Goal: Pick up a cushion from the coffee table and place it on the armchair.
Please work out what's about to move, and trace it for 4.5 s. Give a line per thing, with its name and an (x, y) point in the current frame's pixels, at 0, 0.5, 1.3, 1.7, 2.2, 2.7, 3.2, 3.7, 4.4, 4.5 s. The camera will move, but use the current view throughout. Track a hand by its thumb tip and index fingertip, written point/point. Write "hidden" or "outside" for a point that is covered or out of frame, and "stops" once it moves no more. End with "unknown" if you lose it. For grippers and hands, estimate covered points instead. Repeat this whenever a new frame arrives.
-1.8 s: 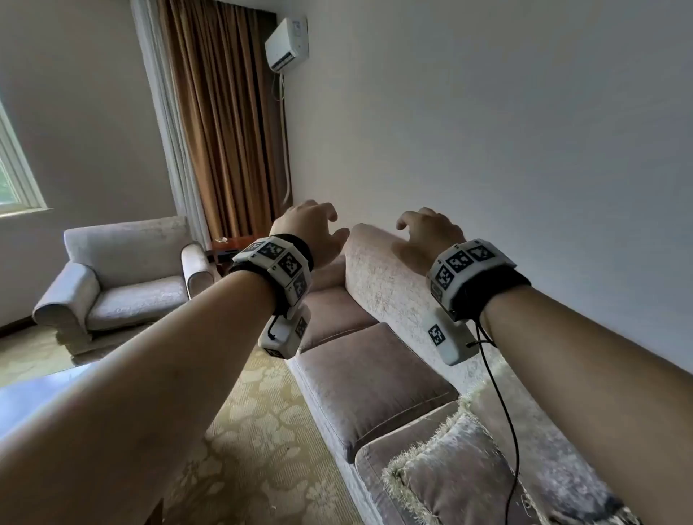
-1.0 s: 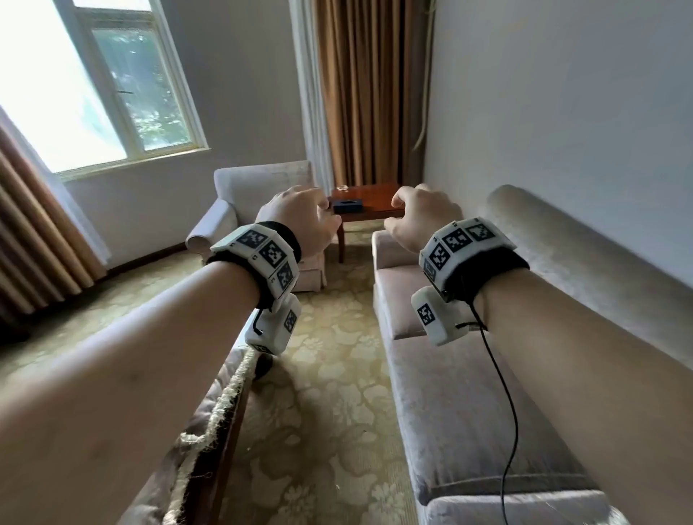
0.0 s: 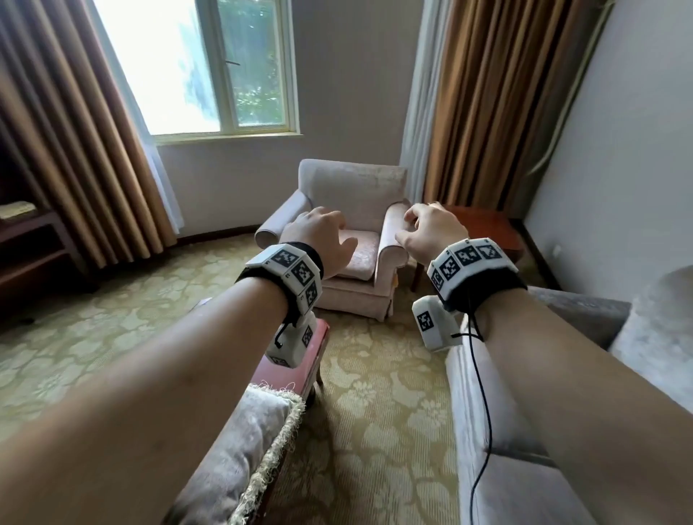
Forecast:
left hand: (355, 236)/(343, 229) (328, 193)/(313, 191) (183, 235)/(165, 236) (125, 297)/(102, 306) (143, 372)/(117, 384) (148, 430)/(109, 446) (156, 455)/(98, 486) (158, 459)/(98, 491) (157, 455)/(95, 484) (158, 455)/(96, 482)
right hand: (398, 233)/(403, 221) (368, 188)/(367, 180) (223, 221)/(221, 213) (168, 270)/(161, 264) (190, 323)/(185, 319) (198, 371)/(199, 364) (202, 391)/(212, 381) (198, 394)/(210, 378) (201, 392)/(206, 369) (202, 393)/(210, 370)

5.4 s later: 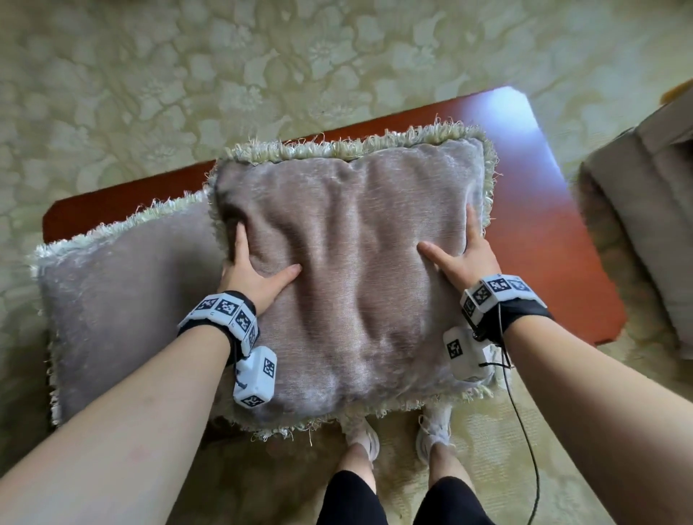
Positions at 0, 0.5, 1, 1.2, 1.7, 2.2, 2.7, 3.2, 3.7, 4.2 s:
mauve velvet cushion with cream fringe: (355, 276) (618, 207) outside hidden hidden hidden hidden hidden hidden outside
left hand: (297, 264)/(234, 221) (581, 124)/outside unknown
right hand: (420, 242)/(466, 199) outside unknown

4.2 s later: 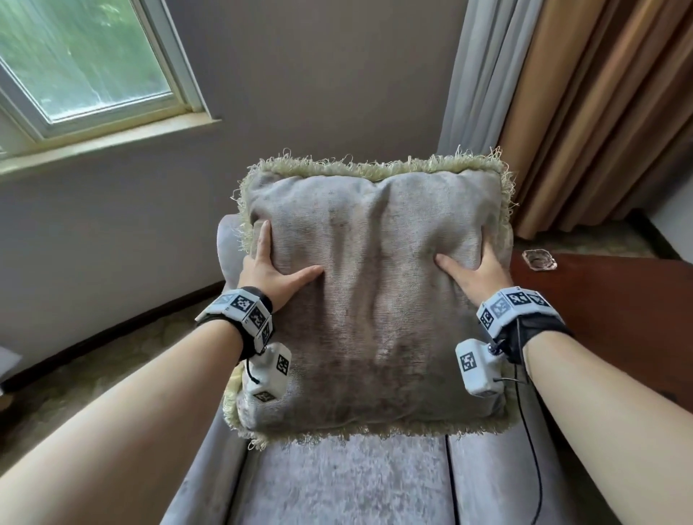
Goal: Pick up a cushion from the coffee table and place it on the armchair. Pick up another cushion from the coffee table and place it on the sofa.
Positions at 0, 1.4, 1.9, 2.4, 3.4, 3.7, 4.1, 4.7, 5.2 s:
mauve velvet cushion with cream fringe: (375, 298) (349, 313) (353, 324) (350, 326) (346, 417) (346, 417) hidden hidden hidden
left hand: (321, 266)/(265, 219) (318, 330)/(280, 292) (316, 342)/(282, 307) (306, 334)/(275, 306) (646, 391)/(630, 339) unknown
right hand: (437, 253)/(483, 227) (383, 325)/(425, 308) (384, 340)/(421, 323) (394, 346)/(431, 330) outside unknown

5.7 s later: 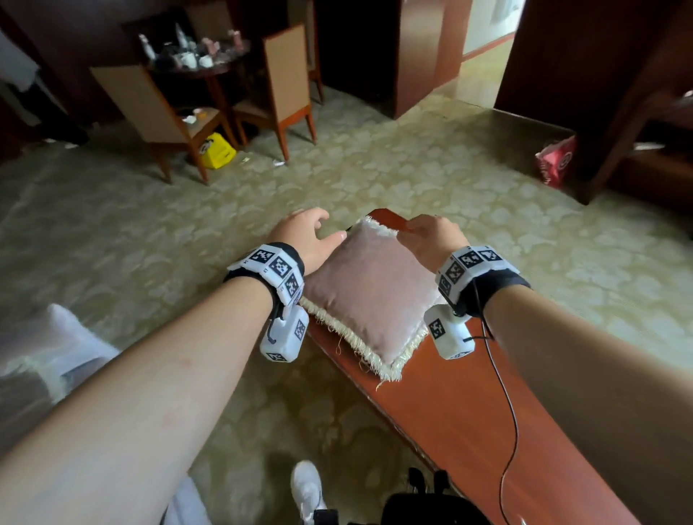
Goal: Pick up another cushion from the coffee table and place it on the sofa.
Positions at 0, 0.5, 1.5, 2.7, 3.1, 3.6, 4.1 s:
left hand: (343, 231)/(327, 216) (340, 143)/(335, 134) (358, 183)/(357, 177) (358, 260)/(351, 239) (355, 265)/(345, 241) (357, 261)/(350, 237) (360, 260)/(350, 240)
right hand: (399, 233)/(406, 227) (388, 156)/(400, 157) (408, 203)/(418, 209) (408, 287)/(435, 298) (408, 283)/(435, 298) (411, 285)/(441, 299) (409, 282)/(438, 293)

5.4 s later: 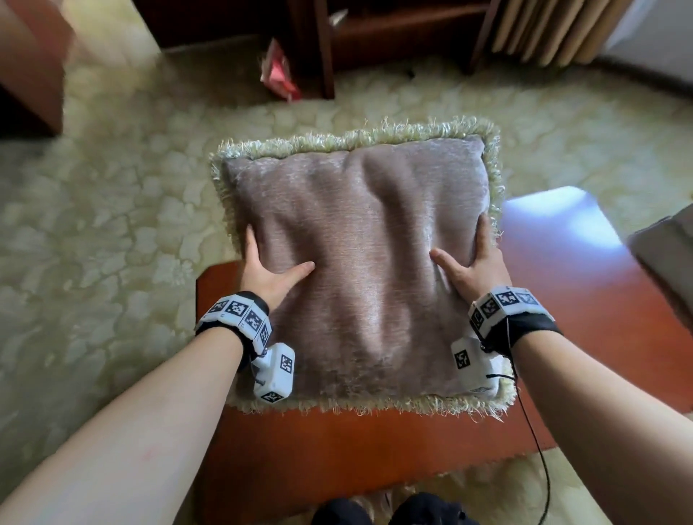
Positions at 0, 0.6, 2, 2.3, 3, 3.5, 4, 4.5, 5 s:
mauve velvet cushion with cream fringe: (363, 271) (617, 188) hidden hidden hidden hidden hidden hidden hidden
left hand: (308, 262)/(246, 226) (499, 116)/outside unknown
right hand: (432, 249)/(483, 212) outside unknown

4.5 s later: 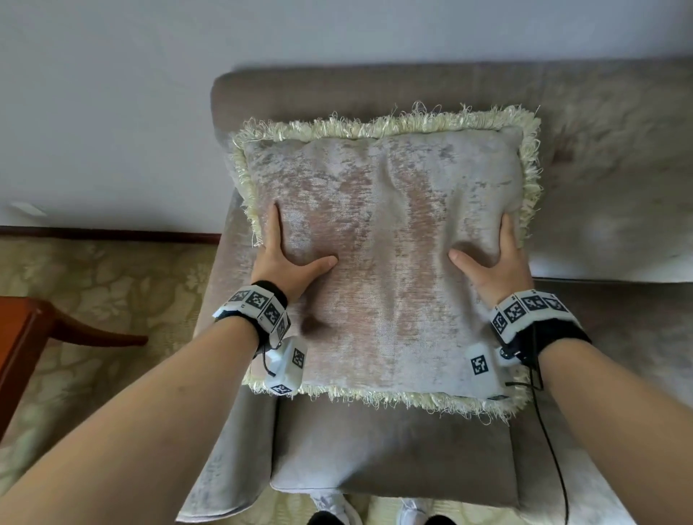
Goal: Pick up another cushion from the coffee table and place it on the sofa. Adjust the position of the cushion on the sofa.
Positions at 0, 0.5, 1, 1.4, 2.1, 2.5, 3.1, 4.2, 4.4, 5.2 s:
mauve velvet cushion with cream fringe: (384, 263) (385, 244) (386, 242) (386, 243) (376, 263) stops
left hand: (336, 256)/(270, 199) (347, 266)/(297, 220) (347, 268)/(302, 226) (335, 276)/(294, 235) (490, 158)/(437, 118) outside unknown
right hand: (450, 251)/(506, 213) (432, 261)/(479, 227) (431, 262)/(477, 230) (444, 271)/(483, 239) (655, 181)/(683, 142) outside unknown

